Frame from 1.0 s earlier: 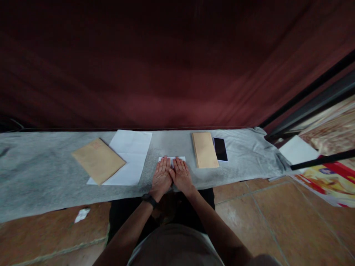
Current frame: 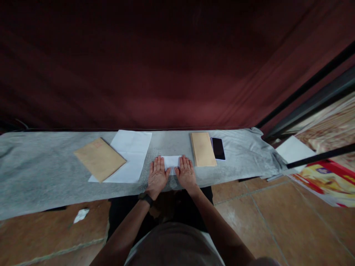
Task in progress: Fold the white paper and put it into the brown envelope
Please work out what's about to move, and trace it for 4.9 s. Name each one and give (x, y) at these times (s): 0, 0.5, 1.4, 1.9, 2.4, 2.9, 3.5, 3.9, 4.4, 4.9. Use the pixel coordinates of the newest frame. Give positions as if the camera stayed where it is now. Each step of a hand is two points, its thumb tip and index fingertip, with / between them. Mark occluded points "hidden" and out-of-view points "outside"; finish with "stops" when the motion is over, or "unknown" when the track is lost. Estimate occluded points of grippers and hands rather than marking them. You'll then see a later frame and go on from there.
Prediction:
left hand: (169, 169)/(162, 158) (171, 174)/(168, 163) (169, 182)/(169, 169) (174, 177)/(174, 166) (173, 169)/(172, 158) (172, 188)/(171, 178) (172, 189)/(172, 179) (173, 189)/(174, 176) (172, 190)/(170, 176) (174, 176)/(171, 164)
right hand: (176, 169)/(181, 158) (177, 169)/(181, 159) (174, 183)/(177, 170) (176, 184)/(176, 173) (176, 184)/(175, 173) (168, 178)/(164, 171) (162, 166)/(161, 159) (177, 177)/(177, 165) (181, 184)/(179, 174) (182, 184)/(180, 174)

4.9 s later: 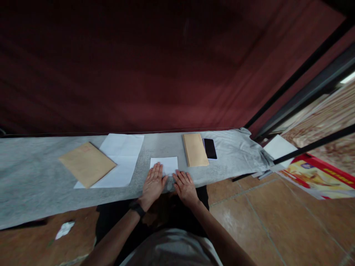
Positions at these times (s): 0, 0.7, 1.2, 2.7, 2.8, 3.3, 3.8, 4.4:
left hand: (167, 177)/(164, 165) (168, 180)/(167, 170) (167, 169)/(166, 164) (154, 175)/(152, 169) (161, 174)/(160, 166) (165, 174)/(163, 164) (173, 174)/(176, 166) (173, 173)/(176, 164)
right hand: (175, 185)/(173, 175) (176, 169)/(177, 163) (175, 163)/(172, 164) (167, 176)/(166, 167) (167, 178)/(166, 167) (171, 176)/(171, 166) (172, 184)/(170, 175) (172, 184)/(170, 175)

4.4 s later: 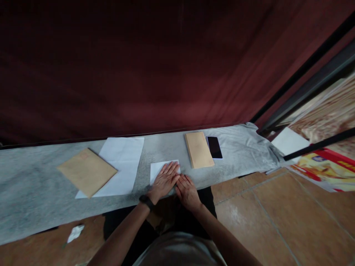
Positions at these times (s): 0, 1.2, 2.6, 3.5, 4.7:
left hand: (177, 177)/(180, 167) (169, 181)/(172, 170) (177, 173)/(181, 164) (173, 191)/(177, 178) (160, 197)/(159, 181)
right hand: (176, 188)/(174, 179) (172, 178)/(172, 168) (176, 188)/(174, 177) (177, 173)/(175, 165) (173, 180)/(171, 172)

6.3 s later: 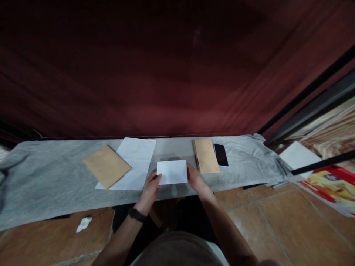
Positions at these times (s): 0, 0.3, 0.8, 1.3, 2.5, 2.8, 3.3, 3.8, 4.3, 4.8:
left hand: (163, 173)/(161, 175) (165, 173)/(163, 172) (165, 175)/(161, 171) (176, 181)/(175, 171) (178, 177)/(175, 167) (173, 177)/(169, 166) (169, 177)/(169, 166) (172, 179)/(169, 168) (173, 196)/(173, 184) (174, 196)/(173, 185)
right hand: (184, 163)/(178, 168) (185, 171)/(184, 166) (182, 175)/(181, 165) (175, 188)/(172, 176) (182, 187)/(182, 176) (182, 186)/(182, 175) (173, 176)/(173, 167) (176, 176)/(177, 166) (171, 179)/(168, 172) (162, 177)/(160, 170)

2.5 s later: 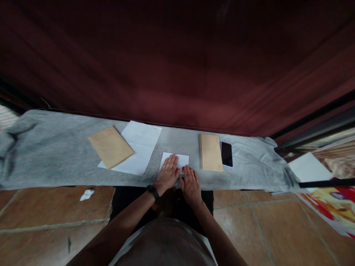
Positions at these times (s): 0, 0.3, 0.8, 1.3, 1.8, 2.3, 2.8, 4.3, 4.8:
left hand: (179, 169)/(177, 158) (174, 168)/(171, 157) (170, 168)/(171, 157) (173, 170)/(171, 159) (172, 187)/(174, 175) (173, 187)/(173, 176) (172, 187)/(175, 174) (175, 170)/(177, 160) (175, 169)/(172, 157)
right hand: (182, 180)/(183, 169) (182, 179)/(184, 168) (174, 168)/(176, 158) (177, 167)/(179, 157) (172, 170)/(170, 163) (164, 166)/(161, 159) (174, 179)/(173, 169) (183, 177)/(181, 170) (185, 169)/(184, 160)

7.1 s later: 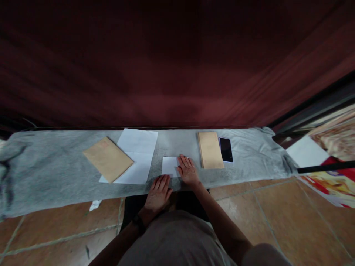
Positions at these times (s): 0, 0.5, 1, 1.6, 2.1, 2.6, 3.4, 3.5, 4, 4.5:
folded white paper: (175, 167) (175, 167) (175, 167) (175, 167) (175, 167) (176, 167) (171, 161) (172, 163) (174, 167) (174, 168)
left hand: (171, 189)/(172, 177) (177, 185)/(175, 173) (176, 192)/(175, 175) (174, 192)/(172, 175) (169, 184)/(168, 174) (171, 179)/(170, 173) (172, 167)/(172, 167) (174, 169)/(174, 168) (164, 172)/(160, 167) (161, 175)/(158, 169)
right hand: (178, 168)/(178, 159) (181, 179)/(179, 169) (181, 181)/(179, 171) (186, 181)/(184, 171) (188, 177)/(186, 168) (188, 168)/(188, 163) (188, 164)/(185, 162) (186, 167)/(183, 166) (186, 167)/(186, 163) (184, 183)/(180, 175)

